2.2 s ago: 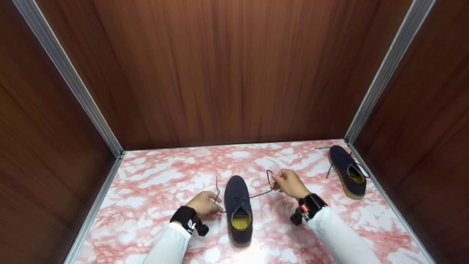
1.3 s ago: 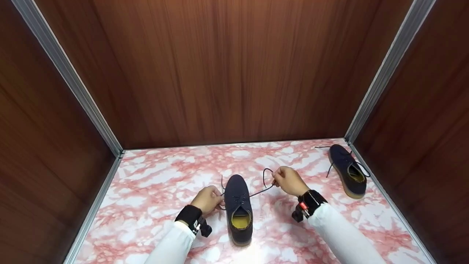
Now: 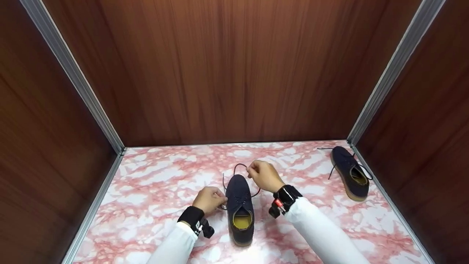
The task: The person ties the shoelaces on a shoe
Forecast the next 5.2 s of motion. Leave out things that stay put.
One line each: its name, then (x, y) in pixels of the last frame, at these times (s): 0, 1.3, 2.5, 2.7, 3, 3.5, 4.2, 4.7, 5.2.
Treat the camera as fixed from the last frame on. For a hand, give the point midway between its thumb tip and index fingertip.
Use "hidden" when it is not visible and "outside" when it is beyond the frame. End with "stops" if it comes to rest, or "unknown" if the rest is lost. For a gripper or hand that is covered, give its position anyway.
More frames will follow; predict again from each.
dark shoelace: (242, 200) (231, 197) (234, 197) (234, 196) stops
left hand: (229, 197) (228, 195) (220, 193) (220, 191) (222, 194) (217, 201) (225, 187) (226, 191) (225, 192)
right hand: (251, 169) (239, 204) (243, 197) (244, 197) (244, 197) (244, 197) (244, 197) (245, 194) (247, 189)

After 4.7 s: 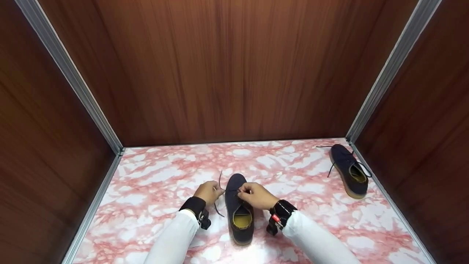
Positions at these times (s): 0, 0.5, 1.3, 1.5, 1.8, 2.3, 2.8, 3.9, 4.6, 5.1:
dark shoelace: (235, 194) (236, 194) (237, 194) (237, 194) (236, 195) (239, 197) (241, 200) stops
left hand: (225, 190) (225, 191) (220, 193) (219, 194) (220, 193) (233, 194) (234, 200) (238, 201) (242, 194) (245, 195)
right hand: (244, 193) (246, 188) (252, 186) (252, 185) (252, 186) (252, 186) (252, 186) (252, 185) (252, 185) (250, 181)

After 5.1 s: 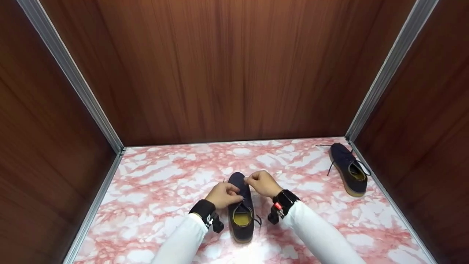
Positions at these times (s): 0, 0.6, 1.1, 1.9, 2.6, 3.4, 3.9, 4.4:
right hand: (250, 180) (263, 187) (255, 204) (252, 208) (254, 196) (253, 194) (251, 193) (249, 191)

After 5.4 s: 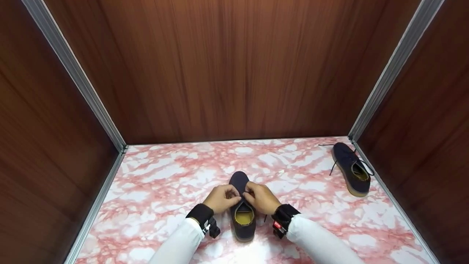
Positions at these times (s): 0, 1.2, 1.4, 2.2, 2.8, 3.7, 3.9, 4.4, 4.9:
right hand: (249, 192) (250, 192) (252, 191) (251, 193) (250, 193) (250, 193) (251, 193) (259, 194) (249, 210)

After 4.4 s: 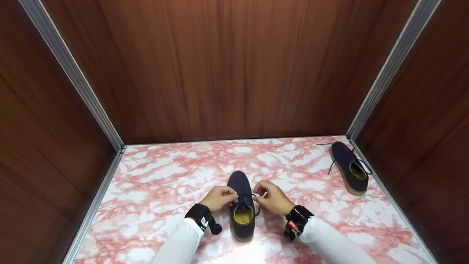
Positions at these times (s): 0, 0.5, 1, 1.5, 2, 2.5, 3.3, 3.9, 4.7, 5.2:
left hand: (242, 195) (241, 194) (240, 194) (237, 193) (238, 192) (237, 192) (229, 191) (223, 194) (224, 195) (228, 199)
right hand: (258, 193) (248, 209) (245, 209) (253, 200) (256, 196) (257, 194) (265, 192) stops

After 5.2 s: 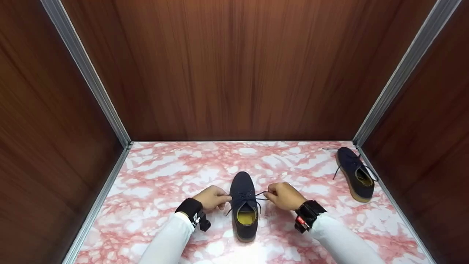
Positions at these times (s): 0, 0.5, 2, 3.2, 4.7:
left hand: (232, 200) (229, 201) (220, 202) (228, 200) (241, 216)
right hand: (272, 194) (274, 193) (282, 194) (275, 196) (256, 212)

